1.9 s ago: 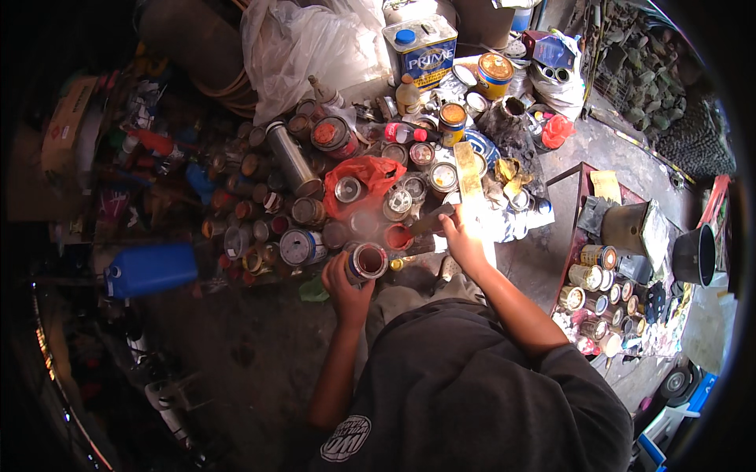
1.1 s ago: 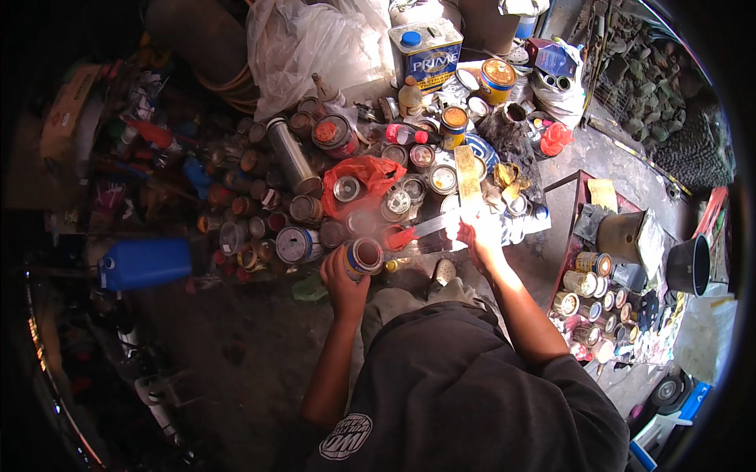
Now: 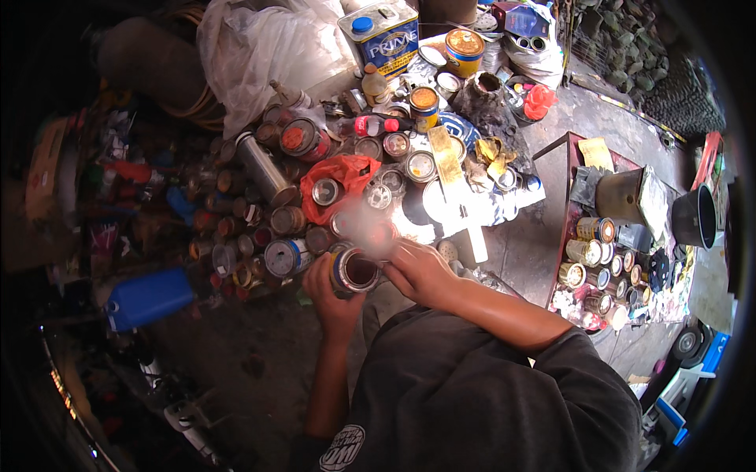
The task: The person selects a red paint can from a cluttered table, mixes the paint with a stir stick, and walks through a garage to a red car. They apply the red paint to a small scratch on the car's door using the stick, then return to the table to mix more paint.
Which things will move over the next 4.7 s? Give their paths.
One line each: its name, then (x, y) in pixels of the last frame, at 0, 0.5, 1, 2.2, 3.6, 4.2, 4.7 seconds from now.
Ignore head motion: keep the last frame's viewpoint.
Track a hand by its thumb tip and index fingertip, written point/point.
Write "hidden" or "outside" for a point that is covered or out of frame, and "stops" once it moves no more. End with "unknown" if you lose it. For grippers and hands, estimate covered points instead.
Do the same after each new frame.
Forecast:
blue and yellow labelled paint can: (356, 270) (371, 262) (358, 252) (353, 257) hidden (352, 258) (359, 251)
flat metal stir stick: (376, 262) (401, 246) (418, 216) (393, 231) (392, 230) (414, 211) (416, 214)
left hand: (361, 283)/(327, 256) (369, 283)/(350, 253) (363, 271)/(338, 243) (357, 277)/(331, 250) unknown
right hand: (383, 266)/(377, 253) (409, 244)/(405, 241) (442, 206)/(439, 208) (413, 239)/(403, 227) (413, 237)/(404, 225) (436, 202)/(436, 197) (452, 195)/(451, 192)

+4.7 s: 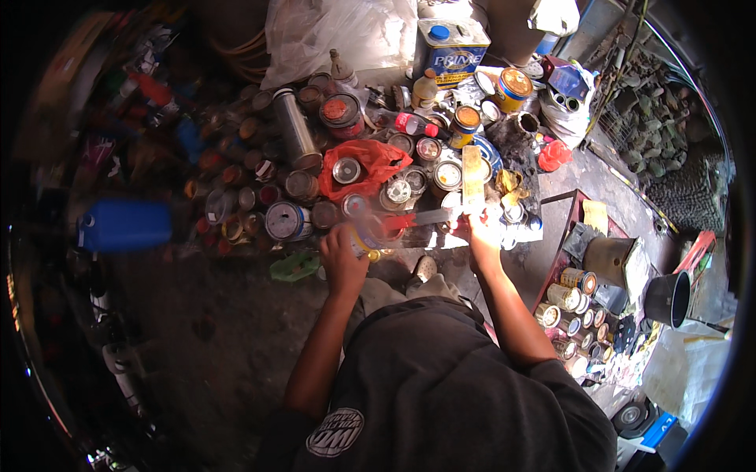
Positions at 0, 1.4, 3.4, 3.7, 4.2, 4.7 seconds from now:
blue and yellow labelled paint can: (365, 236) (382, 239) (354, 236) (355, 233) (354, 239) (359, 258)
flat metal stir stick: (430, 217) (413, 244) (408, 222) stops
left hand: (365, 254)/(348, 224) (371, 259)/(367, 228) (365, 259)/(342, 230) (367, 257)/(349, 224) (368, 261)/(354, 225) (380, 276)/(362, 234)
right hand: (469, 209)/(467, 207) (421, 237)/(419, 232) (427, 239)/(425, 223) (423, 237)/(421, 225) (414, 243)/(416, 230) (421, 237)/(417, 225)

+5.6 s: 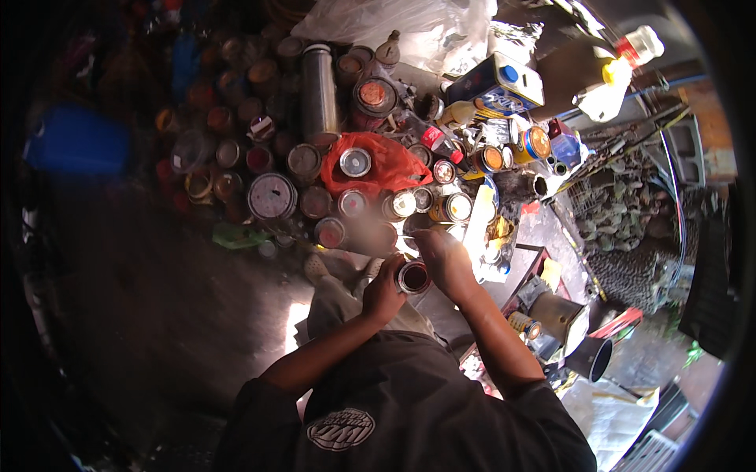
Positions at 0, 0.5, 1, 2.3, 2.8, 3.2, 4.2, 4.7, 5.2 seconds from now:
blue and yellow labelled paint can: (412, 277) (419, 252) hidden (422, 244) stops
small red-stained paint mixing can: (379, 236) (379, 236) hidden (381, 257) (366, 286) (340, 310) (333, 331) stops
flat metal stir stick: (408, 236) (405, 232) hidden (395, 272) (370, 308) (339, 350) (335, 382) (337, 389) (338, 389)
left hand: (407, 293)/(400, 258) (423, 258)/(409, 238) (420, 269)/(405, 245) (393, 273)/(366, 237) (377, 308)/(356, 262) (348, 332)/(333, 286) (336, 348)/(327, 309) (337, 344)/(318, 309) (339, 345)/(321, 304)
right hand: (424, 249)/(419, 236) (420, 249)/(412, 237) (410, 241)/(402, 229) (411, 283)/(404, 272) (397, 331)/(387, 321) (351, 363)/(349, 357) (344, 391)/(338, 386) (348, 401)/(340, 400) (349, 401)/(338, 399)

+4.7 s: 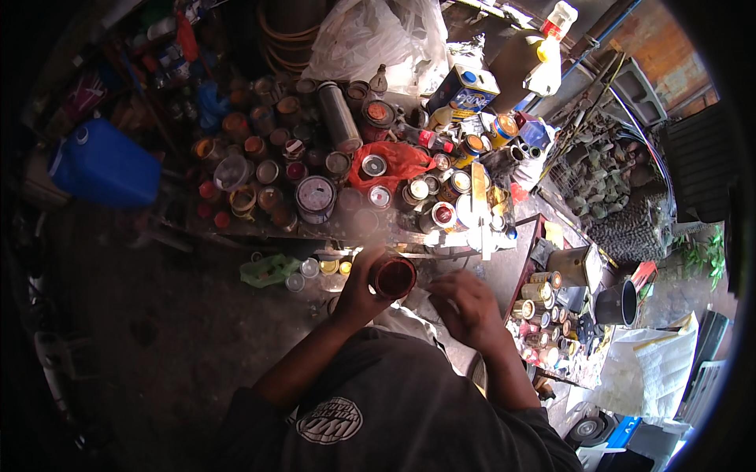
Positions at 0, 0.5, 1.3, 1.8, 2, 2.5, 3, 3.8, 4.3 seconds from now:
small red-stained paint mixing can: (392, 276) (395, 276) (390, 276) (392, 276) (390, 275) (390, 271) (401, 288) (523, 318) (526, 328)
flat metal stir stick: (421, 289) (422, 286) (415, 277) (417, 280) (413, 286) (438, 269) (455, 283) (550, 341) (543, 349)
left hand: (399, 295)/(382, 250) (400, 294)/(384, 247) (395, 296)/(379, 247) (397, 294)/(379, 247) (398, 294)/(380, 246) (395, 292)/(377, 250) (406, 310)/(398, 268) (512, 332)/(530, 304) (516, 339)/(534, 318)
right hand: (430, 306)/(427, 291) (432, 304)/(426, 288) (423, 297)/(419, 280) (426, 295)/(424, 280) (426, 299)/(422, 285) (479, 264)/(473, 261) (495, 278)/(491, 275) (572, 359)/(568, 358) (557, 366)/(555, 364)

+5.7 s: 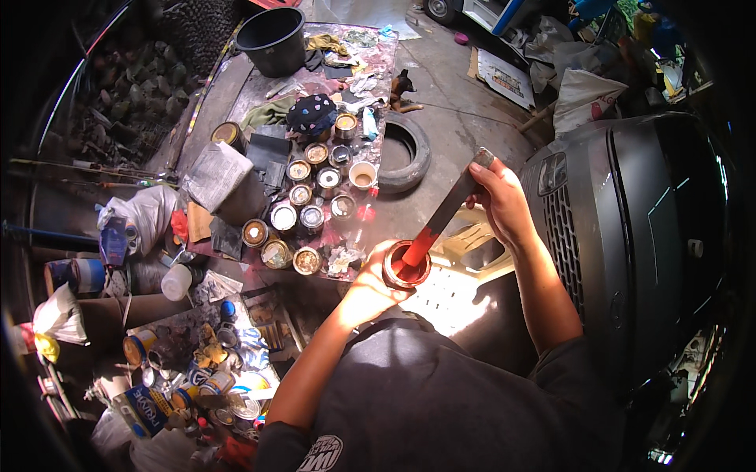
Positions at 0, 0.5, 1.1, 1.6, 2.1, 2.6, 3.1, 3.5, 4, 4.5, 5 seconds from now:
small red-stained paint mixing can: (406, 265) (379, 275) (335, 441) outside outside outside outside outside outside outside (402, 471)
flat metal stir stick: (445, 211) (401, 217) outside outside outside outside outside outside outside outside outside
left hand: (413, 296)/(399, 243) (396, 302)/(369, 254) (357, 428)/(313, 448) (395, 467)/outside outside outside (404, 471)/outside (407, 469)/outside (409, 471)/outside (411, 462)/outside (414, 460)/outside
right hand: (473, 166)/(465, 168) (413, 169)/(407, 175) (360, 470)/outside outside outside outside outside outside outside/(412, 466) outside outside

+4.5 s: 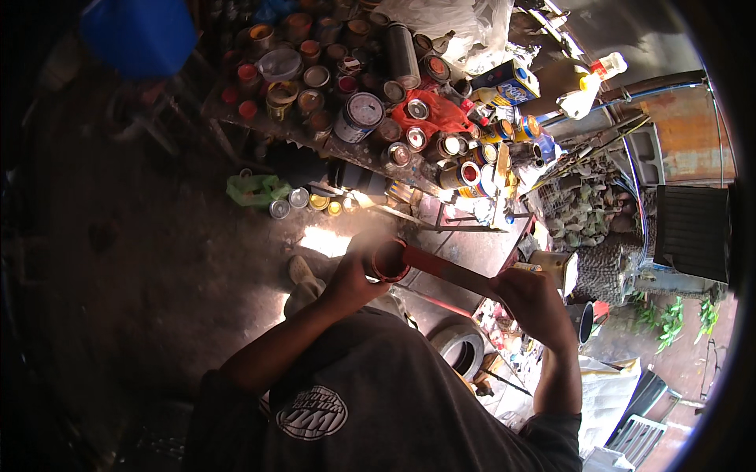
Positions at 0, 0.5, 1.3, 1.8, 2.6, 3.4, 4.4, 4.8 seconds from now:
small red-stained paint mixing can: (389, 260) (381, 261) (197, 286) (86, 348) hidden hidden hidden hidden
flat metal stir stick: (455, 274) (418, 265) (153, 313) (53, 376) hidden hidden hidden hidden
left hand: (392, 283)/(381, 233) (385, 286)/(373, 236) (218, 284)/(177, 277) (93, 343)/(79, 346) unknown
right hand: (493, 286)/(498, 295) (451, 274)/(454, 273) (162, 306)/(154, 303) (50, 371)/(50, 367) unknown

